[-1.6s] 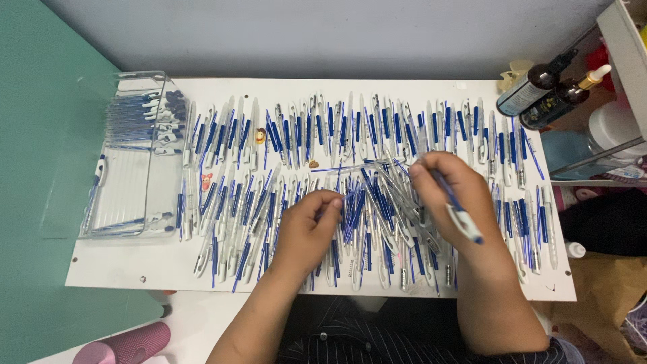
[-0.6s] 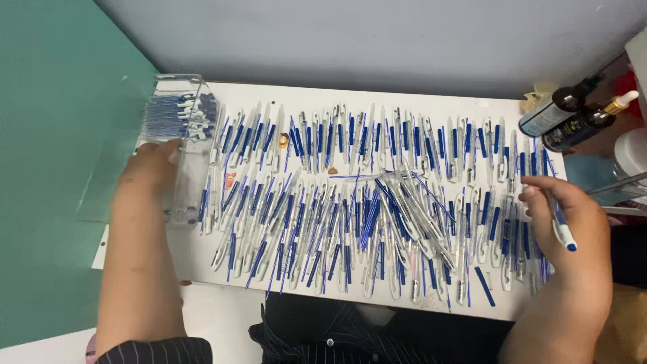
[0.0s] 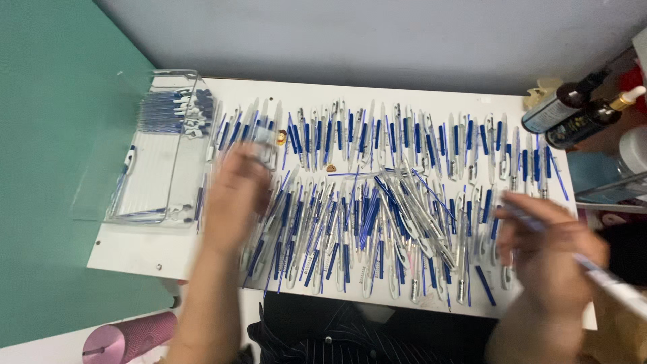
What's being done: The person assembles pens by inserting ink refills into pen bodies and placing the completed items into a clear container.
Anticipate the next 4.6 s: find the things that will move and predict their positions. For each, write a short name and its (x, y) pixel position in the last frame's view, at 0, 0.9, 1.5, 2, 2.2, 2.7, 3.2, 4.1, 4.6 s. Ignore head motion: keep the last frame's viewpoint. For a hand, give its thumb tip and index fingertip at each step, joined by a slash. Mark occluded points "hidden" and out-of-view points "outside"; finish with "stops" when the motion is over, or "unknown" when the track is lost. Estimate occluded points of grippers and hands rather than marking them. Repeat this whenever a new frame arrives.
blue and white pen: (576, 258) (468, 281) (501, 265) (507, 265) (491, 269) (481, 284) (462, 284) (501, 257) (436, 211)
clear pen with white clip: (261, 147) (395, 213) (417, 242) (411, 246) (394, 248) (373, 247) (375, 248) (383, 266) (358, 226)
dark blue pen insert tube: hidden hidden hidden hidden hidden (384, 196) (387, 201) (410, 231) hidden
left hand: (260, 163)/(272, 149) (394, 238)/(396, 207) (417, 262)/(425, 237) (409, 260)/(411, 242) (399, 224)/(422, 235) (380, 204)/(398, 221) (379, 208)/(402, 223) (399, 232)/(416, 253) (334, 183)/(353, 184)
right hand: (569, 226)/(512, 195) (406, 244)/(406, 223) (439, 216)/(425, 201) (440, 213)/(428, 213) (421, 212)/(411, 208) (414, 251)/(401, 213) (394, 251)/(400, 242) (422, 217)/(404, 219) (398, 182)/(400, 176)

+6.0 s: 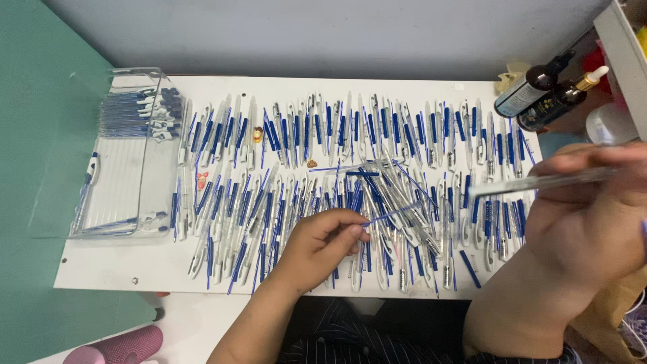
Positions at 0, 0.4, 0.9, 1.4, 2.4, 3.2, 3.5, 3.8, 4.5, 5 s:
blue and white pen: hidden (518, 236) (367, 202) (480, 186) (499, 197) (462, 263) (449, 265) (448, 269) (491, 250) (476, 236)
clear pen with white clip: (551, 182) (439, 217) hidden hidden hidden hidden hidden hidden hidden hidden
clear pen with white clip: (85, 190) (85, 190) (85, 190) hidden hidden (380, 207) (380, 207) (381, 205) (396, 219) (395, 236)
thin blue ink refill: (389, 214) (390, 213) (335, 200) hidden hidden hidden hidden hidden hidden hidden
left hand: (358, 233)/(368, 225) (362, 231)/(370, 224) (342, 210)/(335, 204) (143, 155)/(135, 143) (133, 154)/(125, 156) (362, 223)/(384, 197) (361, 224)/(381, 197) (363, 226)/(379, 194) (375, 235)/(392, 204) (386, 238)/(390, 237)
right hand: (643, 168)/(607, 155) (437, 181)/(434, 186) (365, 197)/(373, 190) (458, 162)/(466, 148) (477, 169)/(481, 162) (401, 239)/(398, 220) (393, 238)/(387, 223) (391, 235)/(387, 223) (454, 214)/(422, 198) (417, 193)/(399, 199)

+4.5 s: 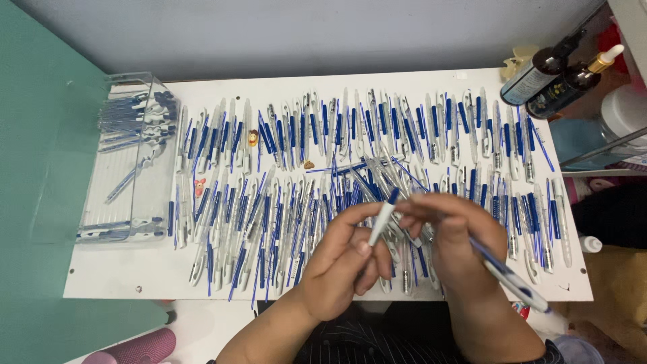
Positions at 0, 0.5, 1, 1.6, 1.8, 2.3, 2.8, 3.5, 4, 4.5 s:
blue and white pen: (490, 260) (473, 245) (498, 243) (447, 278) (445, 278) (480, 267) (539, 221) (433, 246) (427, 239) (498, 222)
clear pen with white clip: (374, 237) (373, 255) (358, 260) (355, 251) (357, 250) (354, 253) (343, 256) (329, 179) (364, 192) (426, 162)
dark blue pen insert tube: hidden hidden (384, 214) (373, 203) (373, 205) (371, 213) (473, 199) hidden hidden hidden
left hand: (367, 244)/(385, 210) (378, 247)/(383, 246) (374, 223)/(385, 237) (364, 207)/(382, 221) (364, 209)/(381, 222) (361, 221)/(379, 229) (325, 200)/(349, 210) (274, 189)/(285, 196) (303, 195)/(314, 200) (361, 229)/(374, 221)
right hand: (449, 221)/(416, 203) (408, 199)/(390, 206) (454, 200)/(422, 175) (384, 254)/(392, 252) (385, 254)/(391, 253) (436, 231)/(414, 221) (517, 199)/(496, 184) (379, 202)/(382, 184) (368, 205)/(369, 184) (423, 167)/(415, 156)

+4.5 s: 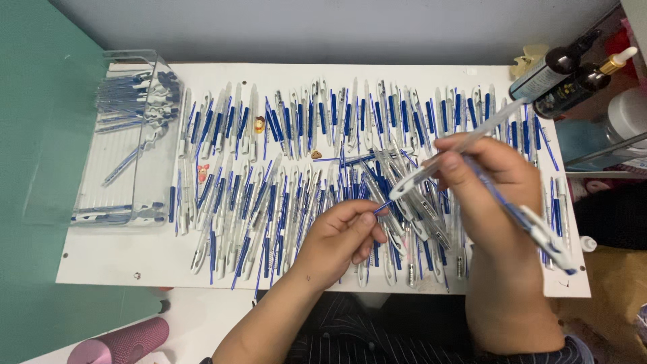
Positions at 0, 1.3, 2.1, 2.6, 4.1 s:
blue and white pen: (518, 213) (359, 215) (548, 211) (580, 235) (525, 264)
clear pen with white clip: (457, 149) (366, 181) hidden hidden hidden
clear pen with white clip: (130, 158) (130, 158) (129, 135) (128, 120) (374, 211)
thin blue ink refill: (382, 207) (331, 202) hidden hidden hidden
left hand: (371, 220)/(384, 212) (333, 211)/(329, 209) (132, 147)/(117, 133) (141, 133)/(139, 123) (371, 235)/(375, 229)
right hand: (443, 157)/(435, 146) (373, 213)/(370, 198) (512, 175)/(520, 174) (538, 203)/(513, 179) (472, 214)/(420, 183)

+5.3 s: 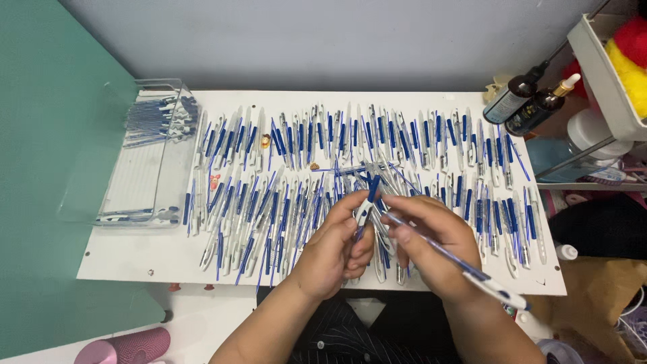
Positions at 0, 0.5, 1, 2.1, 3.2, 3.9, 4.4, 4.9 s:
blue and white pen: (455, 260) (463, 239) (450, 239) (429, 263) (372, 195) (451, 200) (509, 190) (406, 216)
clear pen with white clip: (363, 216) (373, 229) (366, 224) (366, 214) (319, 222) (387, 176) (433, 140) (363, 220)
thin blue ink refill: hidden hidden hidden hidden hidden (335, 216) (357, 199) (343, 206)
dark blue pen insert tube: (374, 188) (389, 206) (381, 201) (375, 191) hidden hidden hidden hidden
left hand: (356, 222)/(375, 193) (366, 233)/(384, 203) (361, 227)/(381, 204) (360, 227)/(376, 195) (306, 195)/(314, 180) (323, 202)/(335, 208) (342, 217)/(355, 213) (334, 214)/(346, 211)
right hand: (397, 231)/(388, 199) (395, 193)/(394, 189) (388, 182)/(383, 181) (383, 228)/(377, 225) (348, 184)/(355, 175) (392, 163)/(387, 167) (444, 124)/(425, 135) (339, 190)/(341, 196)

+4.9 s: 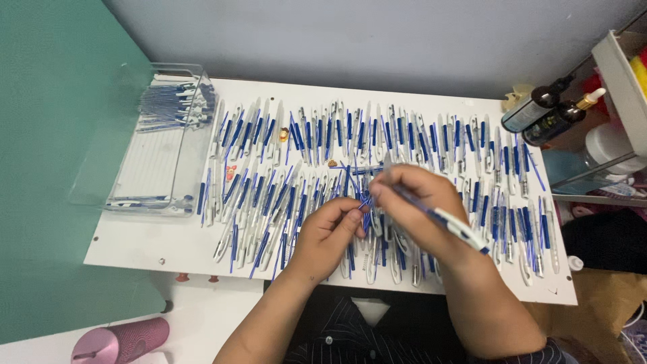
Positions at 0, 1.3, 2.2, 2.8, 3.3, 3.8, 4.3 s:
blue and white pen: (437, 216) (459, 184) (495, 247) (475, 243) (471, 242) (510, 230) (531, 225)
clear pen with white clip: hidden hidden (401, 176) (400, 181) (398, 184) (408, 189) (412, 207)
left hand: (356, 211)/(367, 209) (166, 203)/(163, 206) (400, 201)/(400, 179) (400, 204)/(399, 184) (398, 208)/(395, 188) (408, 214)/(409, 201) (401, 205)/(420, 188)
right hand: (369, 186)/(370, 193) (437, 166)/(446, 168) (433, 209)/(435, 188) (418, 213)/(422, 197) (411, 207)/(415, 194) (471, 183)/(452, 161) (442, 182)/(447, 171)

